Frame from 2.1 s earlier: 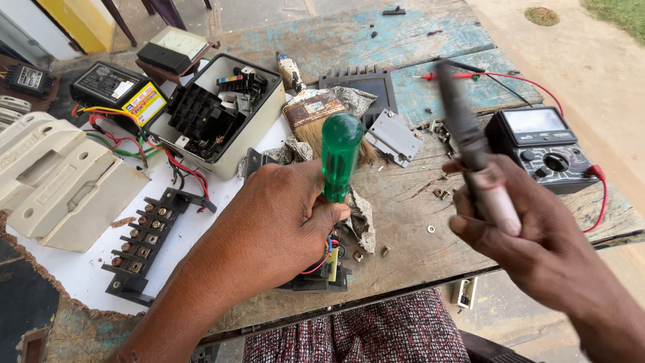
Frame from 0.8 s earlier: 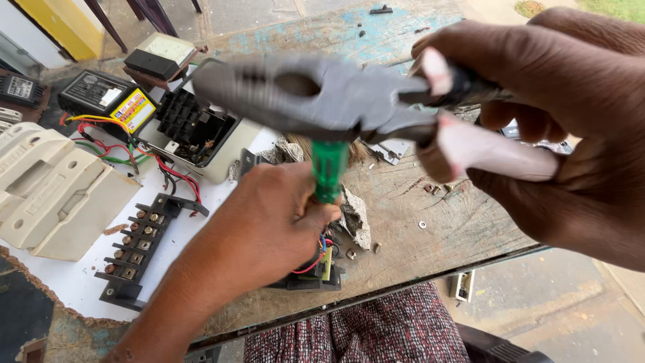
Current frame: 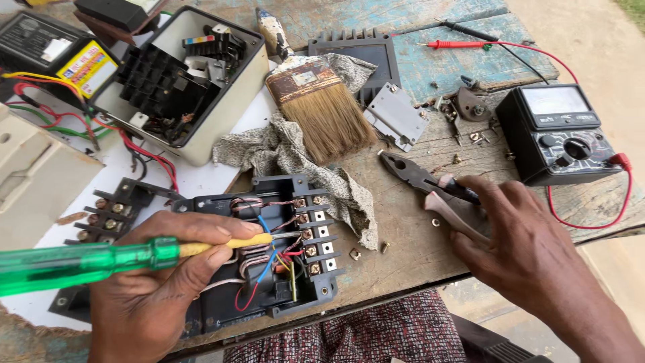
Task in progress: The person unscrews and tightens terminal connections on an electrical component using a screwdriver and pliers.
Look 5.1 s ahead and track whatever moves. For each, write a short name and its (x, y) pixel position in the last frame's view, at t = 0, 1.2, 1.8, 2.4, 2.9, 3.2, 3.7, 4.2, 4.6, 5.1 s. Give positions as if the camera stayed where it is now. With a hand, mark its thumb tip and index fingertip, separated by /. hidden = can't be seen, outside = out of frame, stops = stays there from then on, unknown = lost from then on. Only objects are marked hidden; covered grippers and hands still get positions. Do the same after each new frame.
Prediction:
green-handled screwdriver: (151, 254) (202, 215) (361, 202) (312, 187) (303, 188) (306, 190) (313, 197) (310, 202) (317, 217) (316, 221)
small brass screw with washer: (385, 247) (362, 258) (376, 216) (358, 210) (343, 211) (342, 210) (345, 226) (348, 231) (349, 222) (347, 224)
left hand: (224, 251)/(221, 239) (256, 229)/(260, 211) (371, 227)/(366, 227) (335, 206)/(337, 204) (332, 206)/(332, 208) (334, 209)/(333, 215) (342, 210)/(340, 217) (343, 220)/(344, 219) (347, 239)/(355, 217) (343, 234)/(344, 224)
right hand: (458, 236)/(472, 185) (364, 270)/(364, 253) (396, 222)/(383, 223) (374, 215)/(366, 201) (358, 217)/(355, 204) (357, 224)/(357, 207) (348, 235)/(344, 212) (351, 240)/(353, 222) (366, 219)/(360, 217) (364, 230)/(350, 220)

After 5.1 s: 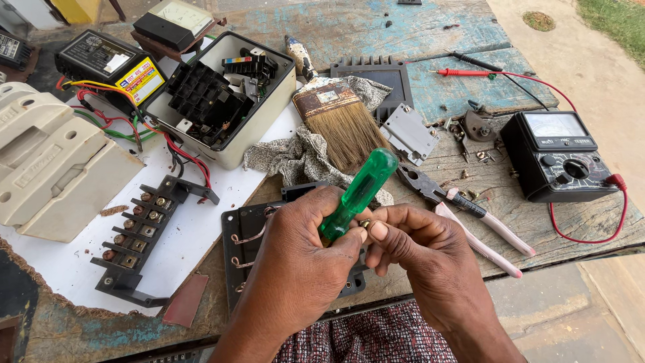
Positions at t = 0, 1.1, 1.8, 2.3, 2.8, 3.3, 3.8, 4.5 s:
green-handled screwdriver: (339, 220) (320, 211) (326, 211) (324, 208) (328, 207) (421, 151) (371, 155) (367, 162)
left hand: (362, 232)/(364, 224) (312, 235)/(307, 239) (314, 236)/(318, 238) (317, 233)/(317, 230) (324, 221)/(320, 226) (387, 214)/(396, 206) (365, 208)/(372, 194) (355, 215)/(360, 208)
right hand: (379, 231)/(366, 224) (364, 214)/(360, 224) (358, 219)/(360, 232) (348, 216)/(351, 224) (369, 193)/(368, 205) (459, 78)/(466, 60) (392, 114)/(424, 62) (352, 148)/(403, 56)

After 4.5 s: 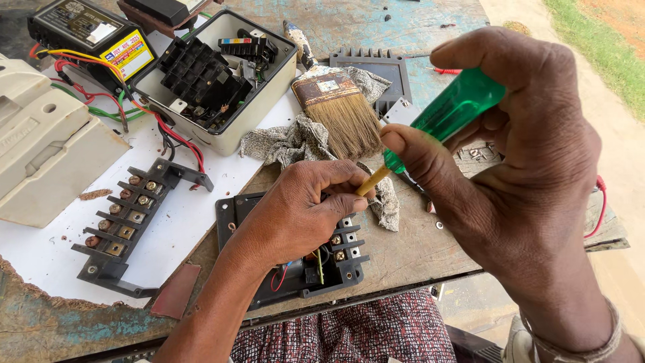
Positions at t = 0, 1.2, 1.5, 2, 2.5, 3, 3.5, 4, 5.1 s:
green-handled screwdriver: (408, 149) (397, 141) (385, 140) (372, 149) (363, 146) (375, 153) (383, 157) (385, 144) (381, 155)
left hand: (367, 206)/(370, 199) (371, 205)/(370, 197) (374, 207)/(358, 184) (377, 191)/(367, 183) (375, 188)/(368, 183) (377, 195)/(378, 184) (389, 199)/(375, 181) (389, 186)/(381, 179) (349, 218)/(356, 168)
right hand: (391, 134)/(462, 40) (358, 110)/(391, 10) (370, 129)/(396, 45) (373, 138)/(375, 14) (349, 119)/(367, 20) (360, 139)/(390, 48) (363, 129)/(395, 56) (378, 131)/(398, 42) (384, 149)/(382, 77)

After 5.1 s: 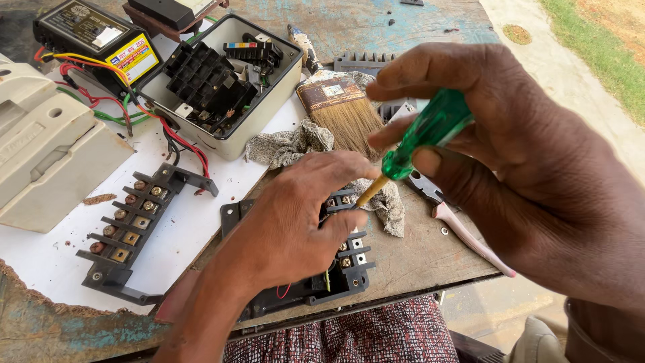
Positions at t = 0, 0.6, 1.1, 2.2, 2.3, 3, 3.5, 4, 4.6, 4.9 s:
green-handled screwdriver: (401, 161) (404, 161) (399, 161) (396, 168) (387, 178) (381, 212) (388, 192) (382, 197) (360, 207) (354, 212)
pink-handled pliers: (443, 210) (443, 210) (443, 210) (443, 210) (443, 210) (443, 210) (443, 210) (463, 200) (460, 217) (465, 207)
black electrical component with terminals and wires: (297, 253) (300, 249) (296, 250) (303, 248) (304, 249) (304, 245) (293, 250) (280, 238) stops
left hand: (362, 223)/(369, 172) (354, 302)/(346, 185) (354, 309)/(345, 190) (354, 301)/(336, 185) (355, 300)/(337, 185) (348, 300)/(346, 184) (342, 306)/(330, 197) (398, 288)/(379, 221) (411, 294)/(417, 225) (400, 287)/(396, 229)
right hand: (404, 155)/(404, 83) (383, 135)/(408, 55) (384, 140)/(424, 58) (466, 50)/(439, 132) (454, 43)/(427, 122) (370, 180)/(372, 136) (353, 184)/(355, 152) (464, 244)/(479, 202) (429, 260)/(440, 216) (504, 206)/(498, 196)

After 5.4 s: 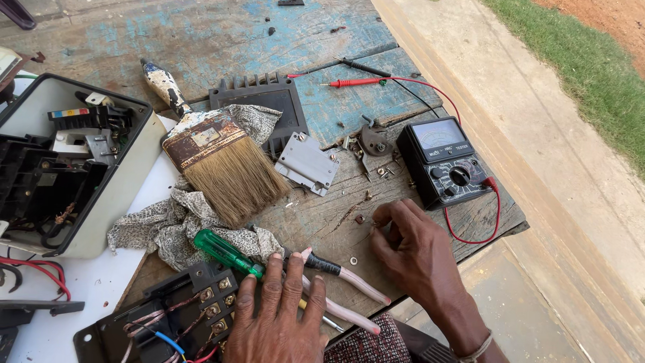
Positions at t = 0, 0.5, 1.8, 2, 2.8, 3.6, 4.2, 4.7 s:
black electrical component with terminals and wires: (166, 328) (166, 328) (166, 328) (166, 328) (166, 328) (166, 328) (187, 362) (193, 353)
small brass screw with washer: hidden hidden (330, 258) (322, 266) (322, 274) (318, 296) (278, 325) (247, 319)
left hand: (328, 334)/(315, 283) (359, 286)/(346, 258) (313, 273)/(309, 254) (305, 275)/(306, 249) (309, 281)/(305, 253) (306, 304)/(309, 285) outside/(150, 362) outside/(200, 340)
right hand: (373, 233)/(374, 221) (371, 230)/(372, 219) (338, 268)/(331, 253) (333, 274)/(327, 260) (334, 272)/(323, 267) (330, 289)/(310, 284) (291, 317)/(281, 322) (256, 313)/(254, 325)

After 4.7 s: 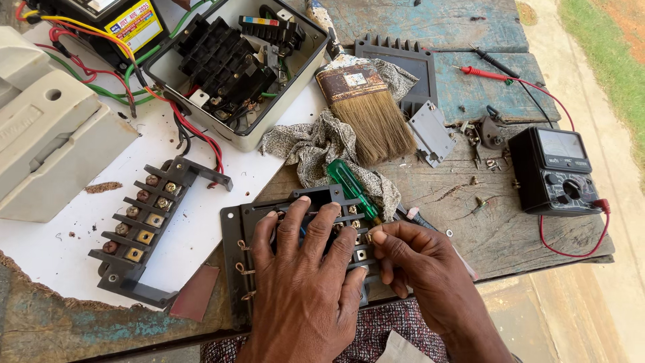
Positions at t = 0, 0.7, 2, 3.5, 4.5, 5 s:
small brass screw with washer: (368, 237) (363, 236) (362, 230) (355, 232) (355, 226) (355, 223)
left hand: (361, 275)/(348, 235) (361, 276)/(346, 230) (360, 274)/(353, 236) (354, 278)/(347, 228) (348, 280)/(343, 226) (348, 280)/(343, 228)
right hand: (381, 233)/(370, 244) (375, 235)/(369, 245) (372, 235)/(369, 247) (361, 243)/(364, 242) (357, 237)/(362, 240) (372, 218)/(368, 197)

